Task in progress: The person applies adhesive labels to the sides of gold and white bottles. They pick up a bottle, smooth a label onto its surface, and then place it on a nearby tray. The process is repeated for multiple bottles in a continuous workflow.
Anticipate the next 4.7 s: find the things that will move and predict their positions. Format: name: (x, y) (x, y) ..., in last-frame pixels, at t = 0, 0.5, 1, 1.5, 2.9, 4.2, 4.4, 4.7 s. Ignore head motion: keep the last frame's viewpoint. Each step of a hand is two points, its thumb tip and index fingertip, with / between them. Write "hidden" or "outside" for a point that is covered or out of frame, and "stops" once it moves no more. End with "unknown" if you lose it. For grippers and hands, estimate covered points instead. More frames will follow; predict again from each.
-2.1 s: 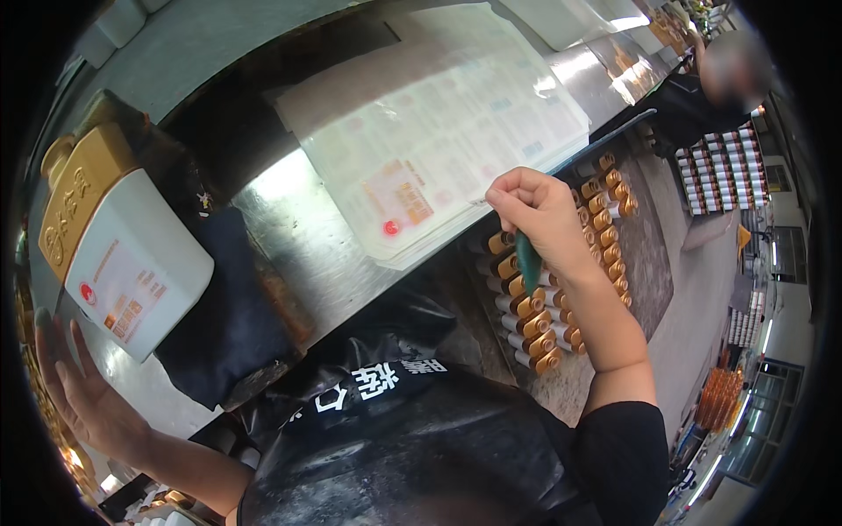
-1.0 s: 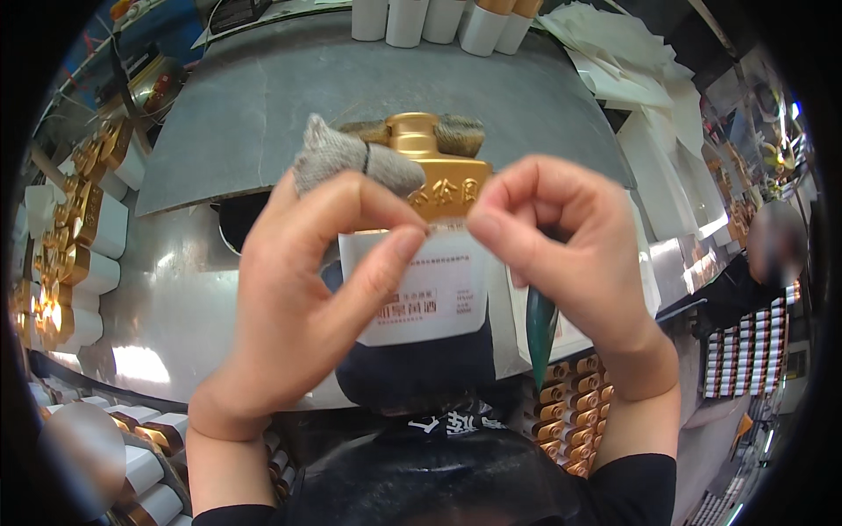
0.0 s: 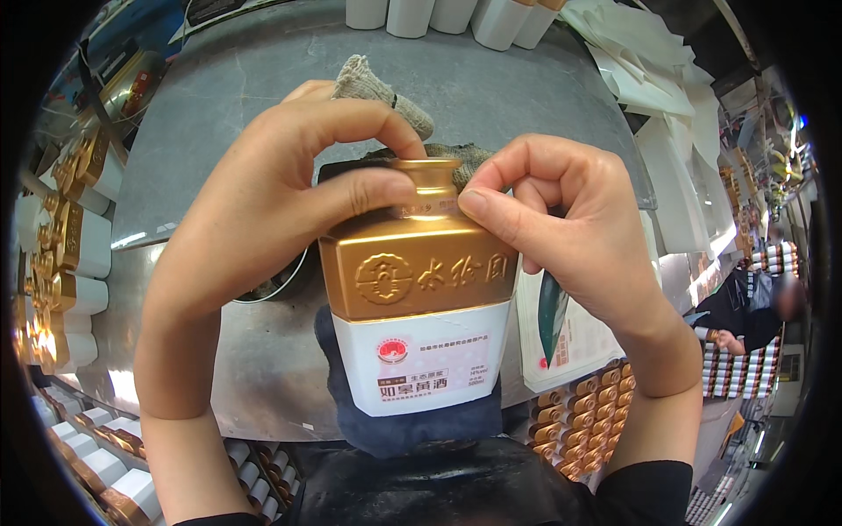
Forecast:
gold and white bottle: (421, 297) (421, 297) (421, 297) (421, 297) (437, 293) outside outside outside
green plastic squeegee: (551, 313) (577, 320) (550, 312) (558, 306) (570, 237) (637, 403) (634, 423) (636, 446)
small clear neck label: (432, 208) (467, 206) (430, 199) (437, 203) (416, 198) hidden hidden hidden
left hand: (414, 197)/(381, 165) (466, 193)/(416, 179) (374, 208)/(342, 193) (382, 216)/(349, 187) (393, 219)/(389, 180) (359, 401)/(451, 398) (329, 420)/(407, 419) (355, 439)/(376, 434)
right hand: (470, 203)/(475, 200) (489, 198)/(495, 198) (465, 199)/(471, 200) (469, 197)/(479, 200) (453, 180)/(468, 140) (521, 353)/(535, 332) (520, 394)/(540, 373) (524, 464)/(542, 424)

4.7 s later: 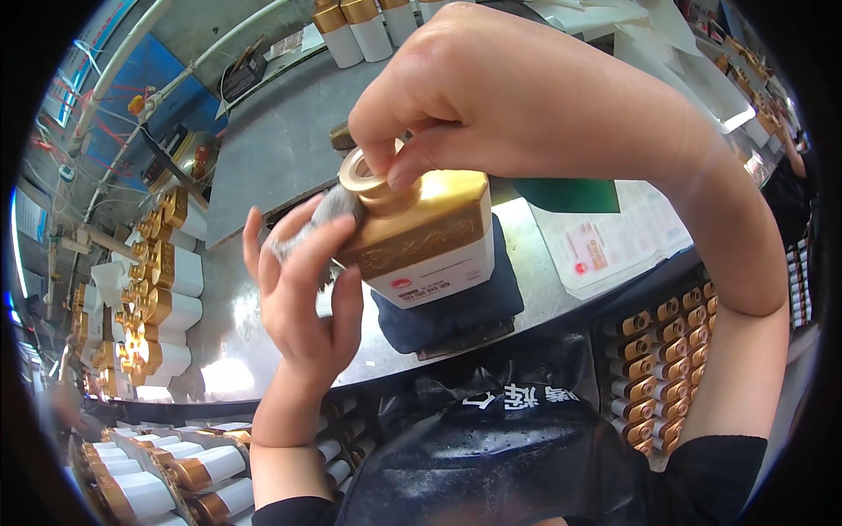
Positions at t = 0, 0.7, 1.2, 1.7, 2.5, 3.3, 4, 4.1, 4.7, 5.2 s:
gold and white bottle: (424, 234) (440, 233) (384, 314) (715, 452) (636, 463) (644, 465) (644, 465) (644, 465) (644, 465) hidden
green plastic squeegee: (568, 195) (564, 191) (493, 138) (687, 492) (607, 473) (658, 463) (716, 443) (700, 450) (623, 407) (716, 305)
blue plastic board: hidden hidden (682, 255) (682, 255) (682, 255) (696, 246) (744, 374) (735, 376) (687, 358) (677, 338)
left hand: (349, 259)/(341, 215) (356, 276)/(350, 216) (199, 108)/(281, 67) outside outside/(394, 6) (358, 81)/(376, 91) (341, 94)/(369, 87) (346, 88)/(373, 79) (412, 118)/(417, 108) (308, 275)/(319, 257)
right hand: (401, 178)/(395, 147) (435, 196)/(455, 156) (371, 292)/(378, 257) (725, 440)/(722, 439) (633, 459)/(630, 463) (632, 272)/(653, 278) (752, 447)/(743, 441) (733, 455)/(726, 449) (637, 370)/(629, 375) (742, 205)/(694, 222)

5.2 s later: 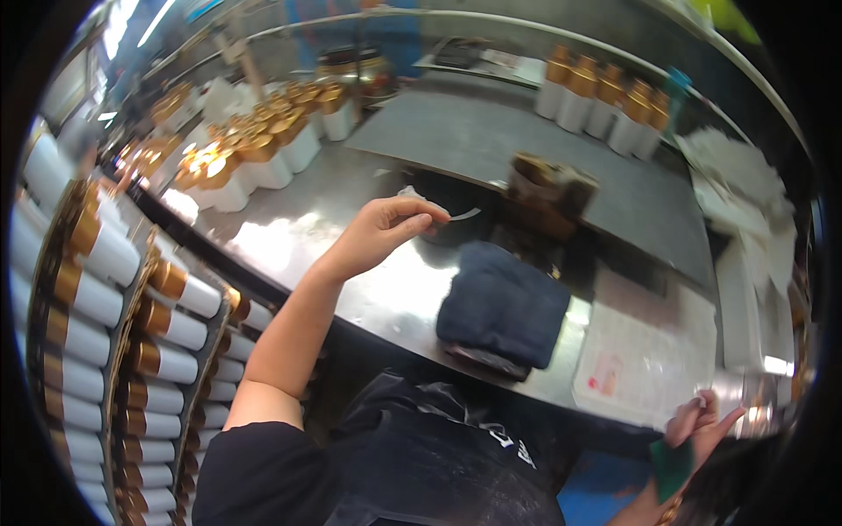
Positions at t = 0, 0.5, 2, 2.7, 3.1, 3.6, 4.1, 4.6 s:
gold and white bottle: hidden hidden (546, 244) (538, 232) stops
green plastic squeegee: (671, 467) (687, 356) (626, 426) hidden hidden (702, 441) (671, 383) (769, 425)
translucent white cover sheet: (647, 348) (647, 348) (647, 348) (633, 352) (638, 350) (690, 361) (696, 333) (764, 379)
left hand: (429, 222)/(443, 217) (257, 129)/(239, 121) (473, 203)/(473, 204) (430, 180)/(437, 177) (411, 189)/(422, 175) (398, 189)/(405, 174) (407, 174)/(410, 160) (432, 173)/(436, 159)
right hand: (735, 403)/(696, 392) (690, 345)/(676, 338) (634, 379)/(634, 370) (587, 398)/(591, 397) (594, 392)/(596, 392) (718, 403)/(722, 410) (672, 339)/(693, 344) unknown

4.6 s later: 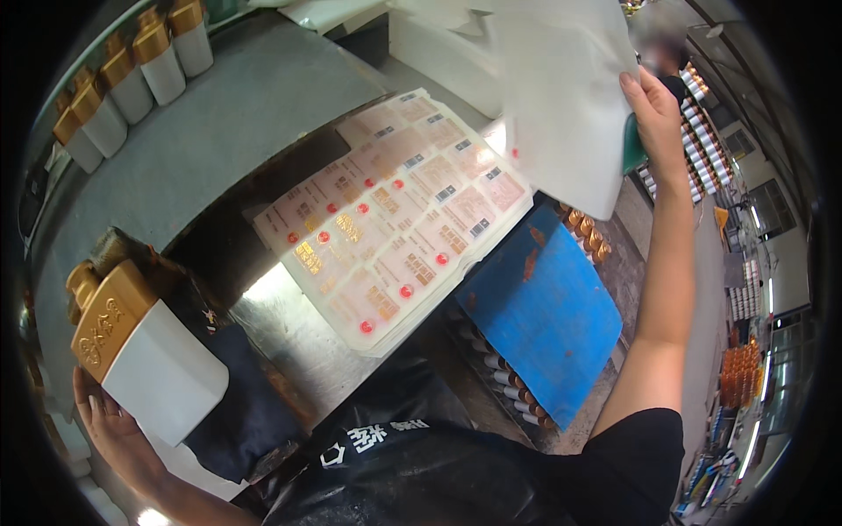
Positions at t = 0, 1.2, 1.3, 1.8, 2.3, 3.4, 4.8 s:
green plastic squeegee: (633, 145) (487, 160) (487, 153) (509, 147) (220, 509) (239, 379) (250, 370)
clear label with text and barcode: hidden hidden (457, 119) (469, 44) (164, 470) (150, 385) (156, 388)
left hand: (88, 395)/(80, 365) (100, 398)/(94, 375) (96, 399)/(87, 377) (216, 435)/(215, 413) (198, 443)/(175, 422) (126, 361)/(70, 329) (90, 445)/(51, 400)
right hand: (622, 75)/(605, 68) (458, 138)/(479, 135) (467, 130)/(479, 132) (484, 89)/(493, 87) (134, 419)/(150, 393) (171, 339)/(169, 249) (176, 323)/(169, 236)

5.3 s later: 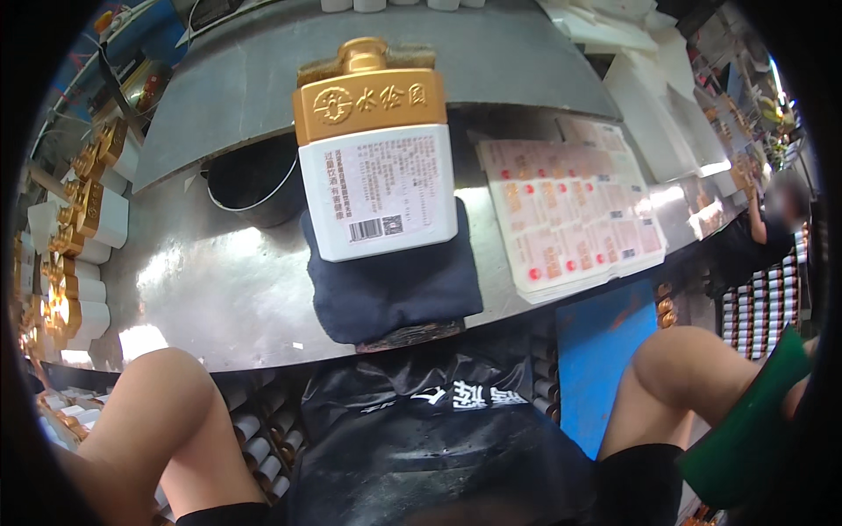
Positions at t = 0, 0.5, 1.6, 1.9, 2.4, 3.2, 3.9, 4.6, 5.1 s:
green plastic squeegee: (750, 427) (726, 432) (694, 483) hidden hidden hidden hidden (705, 485) (578, 333)
right hand: (760, 287)/(783, 218) (754, 340)/(773, 310) (745, 355)/(759, 334) (742, 356)/(753, 343) (745, 362)/(753, 352) (749, 396)/(752, 393) (745, 466)/(743, 467) (736, 437)/(745, 439) (547, 271)/(545, 242)

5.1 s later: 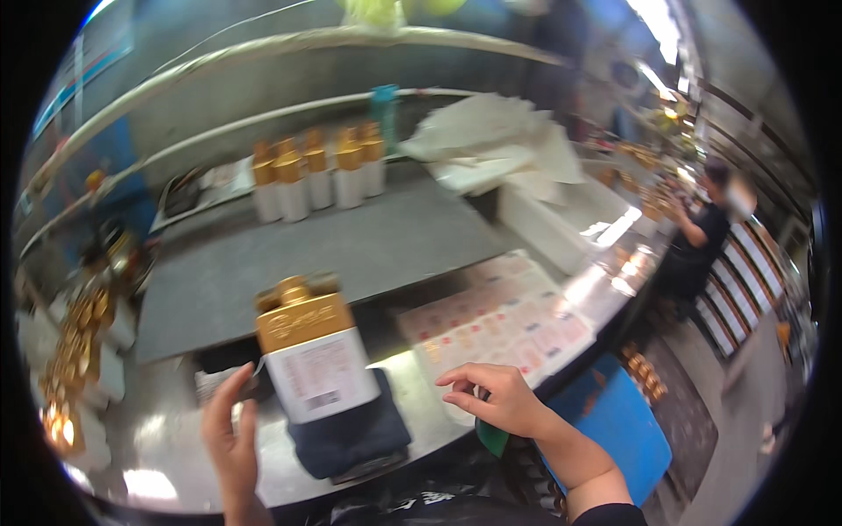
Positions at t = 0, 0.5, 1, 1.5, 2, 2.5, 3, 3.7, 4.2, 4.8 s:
gold and white bottle: (316, 352) (316, 352) (316, 352) (309, 360) (309, 360) (307, 360) (307, 360) (305, 357) (310, 358) (299, 354)
green plastic squeegee: (492, 435) (454, 428) (444, 411) (389, 410) (384, 410) (384, 410) (385, 408) (418, 375) (348, 379) (349, 414)
left hand: (249, 412)/(238, 372) (266, 391)/(242, 350) (250, 394)/(235, 361) (301, 380)/(251, 335) (304, 385)/(252, 335) (291, 383)/(251, 337) (291, 383)/(250, 336) (291, 383)/(250, 337) (314, 413)/(258, 352) (266, 407)/(260, 369)
right hand: (449, 402)/(443, 383) (409, 401)/(401, 361) (404, 376)/(395, 369) (339, 371)/(351, 315) (341, 373)/(350, 314) (340, 372)/(349, 315) (343, 367)/(351, 316) (377, 317)/(372, 296) (356, 376)/(331, 344) (368, 426)/(351, 424)

